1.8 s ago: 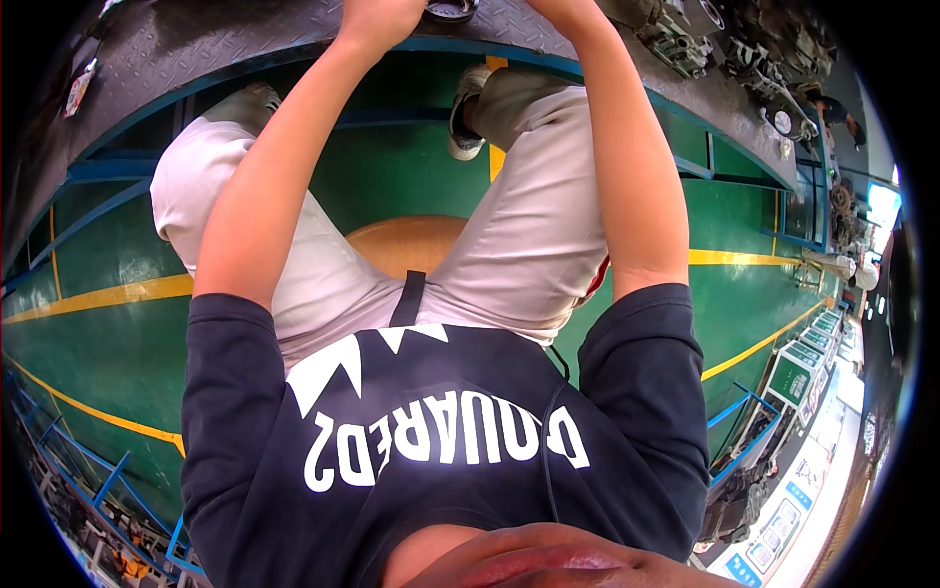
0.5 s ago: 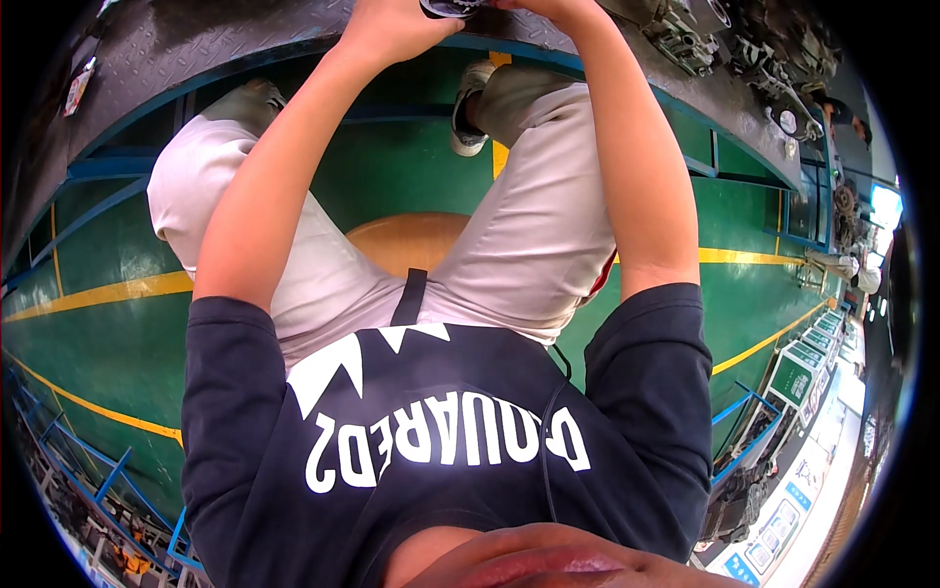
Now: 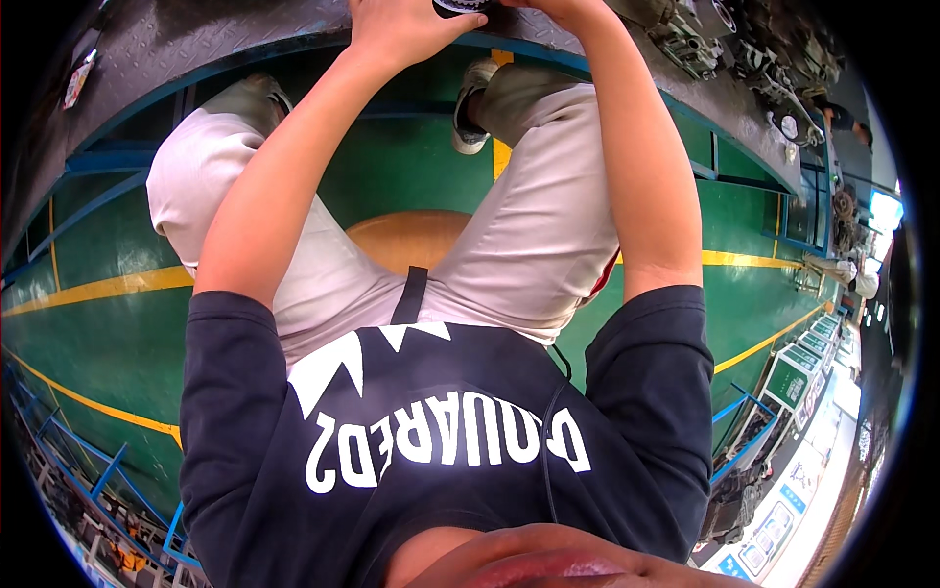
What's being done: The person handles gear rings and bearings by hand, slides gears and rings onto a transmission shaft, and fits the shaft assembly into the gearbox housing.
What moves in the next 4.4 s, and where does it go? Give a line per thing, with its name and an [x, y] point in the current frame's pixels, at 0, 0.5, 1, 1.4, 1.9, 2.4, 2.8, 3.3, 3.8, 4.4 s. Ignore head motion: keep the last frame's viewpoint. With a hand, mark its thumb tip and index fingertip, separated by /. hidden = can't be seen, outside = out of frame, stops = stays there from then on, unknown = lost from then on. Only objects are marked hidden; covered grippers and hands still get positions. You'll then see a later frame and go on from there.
dark steel synchronizer sleeve: [458, 6] [461, 6] [458, 7] [458, 8] [448, 11] [440, 10] [452, 16] [446, 10] [461, 7] hidden
left hand: [475, 19]/outside [469, 23]/outside [473, 23]/outside [471, 25]/outside [456, 9]/[429, 5] [449, 17]/outside [445, 12]/[441, 1] outside outside outside
right hand: outside outside outside outside outside [468, 7]/outside [479, 19]/outside [470, 2]/outside outside outside

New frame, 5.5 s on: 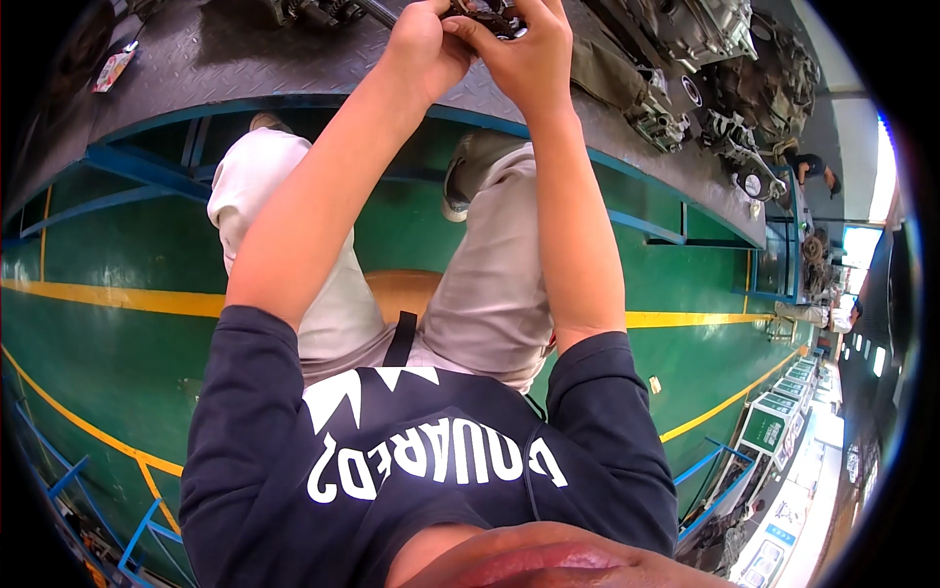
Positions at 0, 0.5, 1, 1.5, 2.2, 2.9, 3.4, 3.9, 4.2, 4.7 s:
brass toothed synchronizer ring: [485, 12] [453, 5] [471, 4] outside outside outside outside stops
left hand: outside [412, 2]/[444, 1] outside outside outside outside stops
right hand: [458, 19]/outside [489, 2]/[493, 11] [459, 24]/[472, 0] [457, 6]/outside [447, 25]/outside [446, 28]/outside [446, 21]/outside [443, 16]/outside stops

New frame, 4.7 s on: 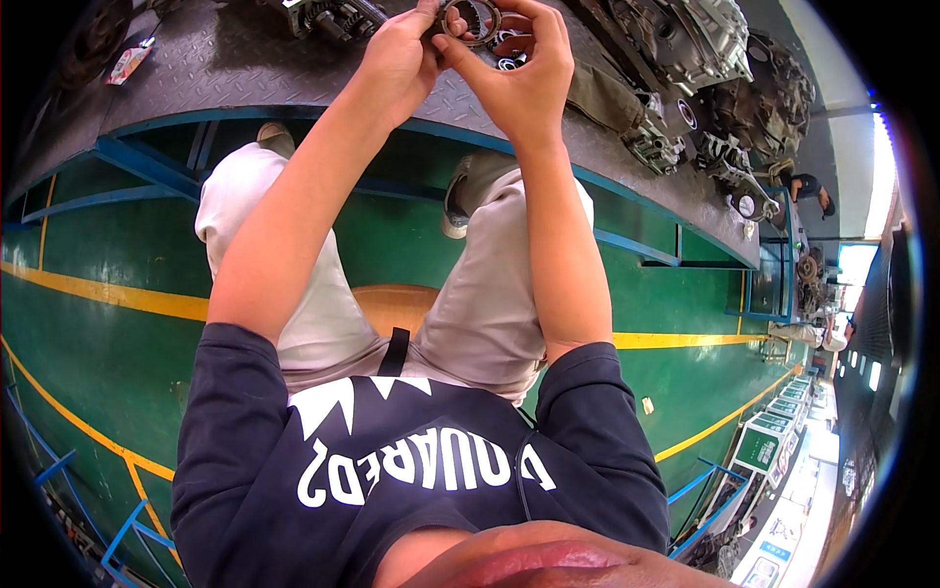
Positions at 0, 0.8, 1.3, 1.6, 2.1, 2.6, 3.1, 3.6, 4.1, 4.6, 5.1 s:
dark steel synchronizer sleeve: [460, 26] [480, 67] [485, 83] [481, 87] [474, 97] [468, 99] [449, 101] [450, 94] [454, 98] [454, 96] [406, 85]
brass toothed synchronizer ring: [470, 21] [501, 27] [538, 40] [539, 47] [511, 72] [488, 76] [463, 89] [469, 88] [468, 93] stops
left hand: outside/[450, 16] [475, 35]/[479, 57] [482, 108]/[478, 93] [476, 108]/[477, 91] [465, 117]/[470, 101] [454, 111]/[462, 102] [466, 119]/[447, 65] [464, 107]/[454, 69] [461, 113]/[449, 66] [461, 107]/[450, 67] [449, 73]/[420, 20]
right hand: [447, 40]/[501, 1] [483, 45]/[529, 8] [520, 51]/[564, 29] [521, 55]/[563, 35] [498, 84]/[525, 71] [479, 85]/[507, 69] [454, 108]/[473, 74] [463, 103]/[478, 77] [461, 107]/[475, 75] [467, 107]/[483, 75] [472, 104]/[482, 67]

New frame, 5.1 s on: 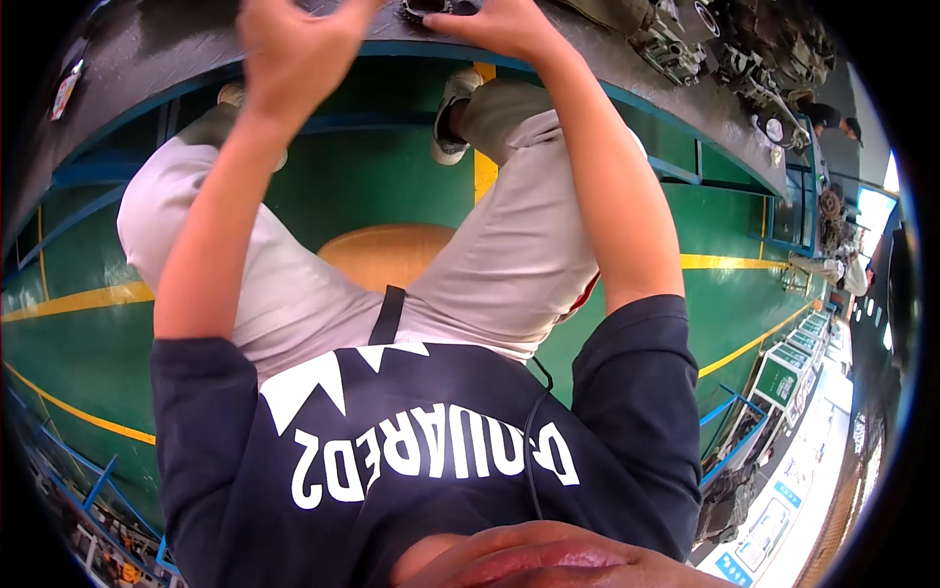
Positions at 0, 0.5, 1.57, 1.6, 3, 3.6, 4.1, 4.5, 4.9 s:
dark steel synchronizer sleeve: [352, 5] [290, 9] [314, 12] [312, 11] hidden [308, 16] [313, 15] stops
brass toothed synchronizer ring: [427, 7] [433, 11] [431, 11] [430, 13] [444, 17] [438, 14] [442, 14] [439, 13] [460, 3]
left hand: outside [257, 42]/outside [287, 42]/outside [286, 43]/outside unknown
right hand: [440, 15]/outside [442, 29]/outside [442, 25]/outside [440, 26]/outside [481, 27]/outside [458, 35]/outside [464, 26]/outside [444, 32]/outside [460, 19]/outside

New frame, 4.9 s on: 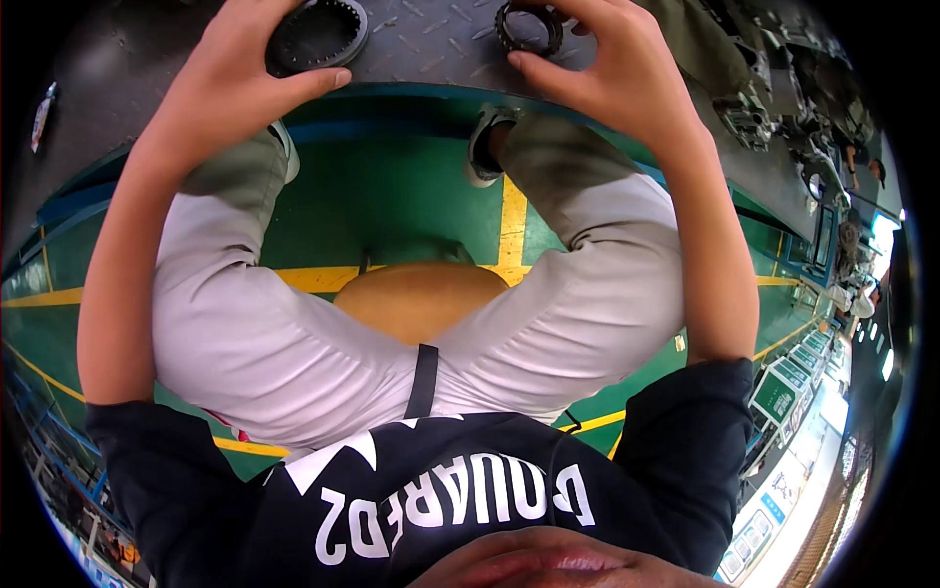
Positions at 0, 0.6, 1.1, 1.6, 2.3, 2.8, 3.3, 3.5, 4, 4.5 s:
dark steel synchronizer sleeve: [319, 37] [429, 5] [457, 20] stops
brass toothed synchronizer ring: [529, 29] outside outside outside stops
left hand: [338, 83]/outside [440, 50]/outside outside [177, 3]/[169, 10] unknown
right hand: [532, 60]/[529, 1] [448, 17]/outside outside outside outside/[239, 13] [188, 11]/[219, 24] outside/[209, 8] outside outside outside

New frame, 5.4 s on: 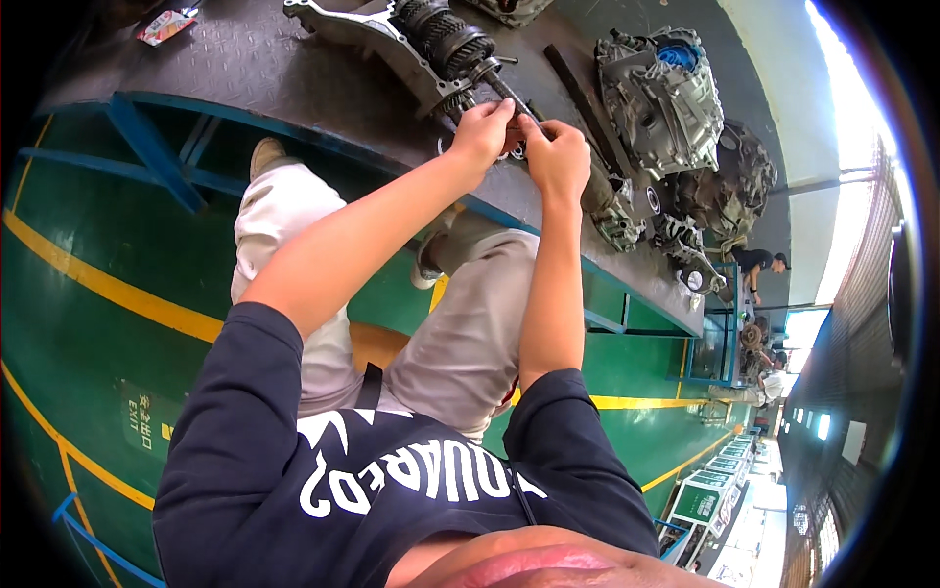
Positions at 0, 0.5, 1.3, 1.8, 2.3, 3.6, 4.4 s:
transmission shaft with gears: [477, 65] [473, 44] [443, 59] [443, 58] [456, 68] [456, 67] [466, 65]
small steel bearing: hidden [479, 48] [442, 59] [436, 56] [439, 72] [576, 220] [472, 60]
left hand: [510, 103]/[523, 119] [522, 76]/[534, 93] [459, 93]/[464, 116] [410, 38]/[452, 73] [425, 62]/[455, 92] [479, 132]/[506, 159] [508, 166]/[518, 187]
right hand: [525, 119]/[536, 130] [537, 95]/[551, 113] [454, 132]/[443, 134] [432, 139]/[428, 145] [442, 132]/[422, 146] [560, 225]/[587, 198] [444, 56]/[494, 59]

